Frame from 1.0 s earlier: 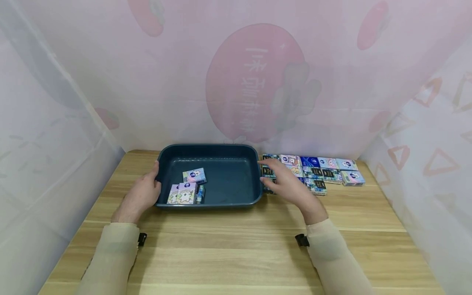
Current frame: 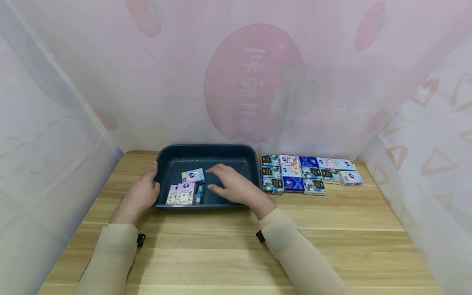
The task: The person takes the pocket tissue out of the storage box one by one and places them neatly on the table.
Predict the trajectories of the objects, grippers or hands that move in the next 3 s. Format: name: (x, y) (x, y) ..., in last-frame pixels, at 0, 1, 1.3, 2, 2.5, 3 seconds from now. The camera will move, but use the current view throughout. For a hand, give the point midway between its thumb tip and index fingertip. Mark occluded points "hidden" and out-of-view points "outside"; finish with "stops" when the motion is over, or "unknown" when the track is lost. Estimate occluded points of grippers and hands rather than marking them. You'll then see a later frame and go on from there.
lilac cartoon tissue pack: (186, 193) (186, 193) (183, 195) (185, 195) (190, 192) (204, 186)
right hand: (202, 179) (173, 189) (173, 188) (176, 186) (183, 182) (197, 176)

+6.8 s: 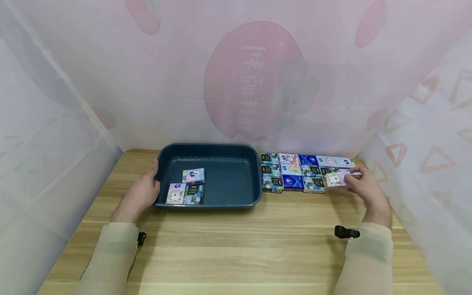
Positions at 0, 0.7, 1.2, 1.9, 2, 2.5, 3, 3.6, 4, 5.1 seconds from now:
right hand: (341, 175) (339, 181) (336, 186) (327, 167) (323, 164) (301, 158) (278, 158) (246, 160) (227, 164) (186, 188)

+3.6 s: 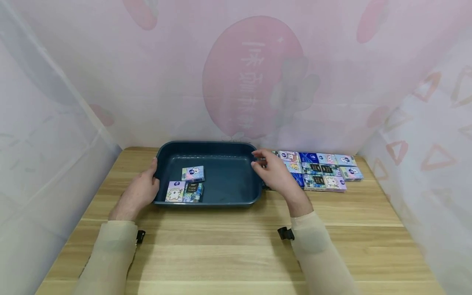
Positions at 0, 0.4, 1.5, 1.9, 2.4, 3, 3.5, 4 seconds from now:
black and teal tissue pack: (193, 192) (193, 192) (193, 192) (192, 192) (192, 192) (195, 192) (207, 191) (217, 186)
right hand: (245, 158) (226, 161) (186, 186) (183, 187) (182, 185) (186, 184) (197, 183) (211, 176)

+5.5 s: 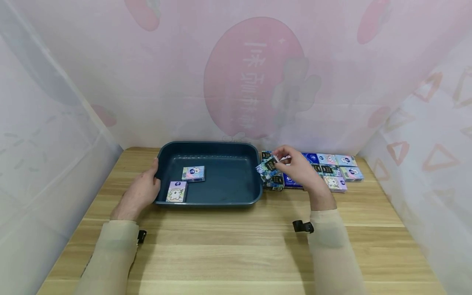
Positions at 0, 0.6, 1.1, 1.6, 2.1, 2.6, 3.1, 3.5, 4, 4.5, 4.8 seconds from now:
black and teal tissue pack: (268, 167) (294, 164) (313, 162) (335, 166) (349, 169) (359, 177) (360, 185) stops
right hand: (267, 160) (293, 156) (315, 156) (335, 160) (350, 164) (361, 171) (363, 178) (362, 180) (355, 180) (352, 164) (341, 158)

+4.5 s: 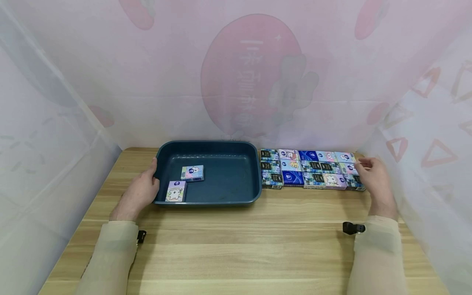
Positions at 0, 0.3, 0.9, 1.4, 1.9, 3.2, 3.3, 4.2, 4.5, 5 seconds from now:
right hand: (352, 161) (340, 156) (308, 152) (287, 153) (259, 156) (197, 169) (195, 170) (189, 177) (191, 182) (194, 180)

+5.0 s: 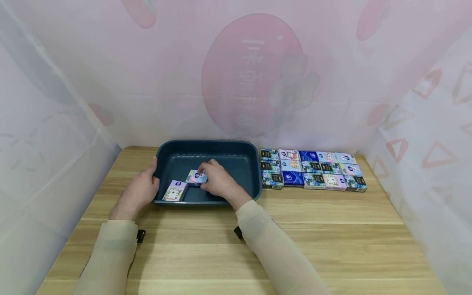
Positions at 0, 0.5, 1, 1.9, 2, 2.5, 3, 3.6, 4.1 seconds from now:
light blue and pink tissue pack: (197, 178) (206, 175) (218, 173) (249, 171) (252, 171) (268, 174) (278, 185) (275, 193) (273, 194)
right hand: (194, 179) (204, 177) (217, 175) (248, 173) (251, 174) (267, 176) (277, 186) (273, 194) (271, 196)

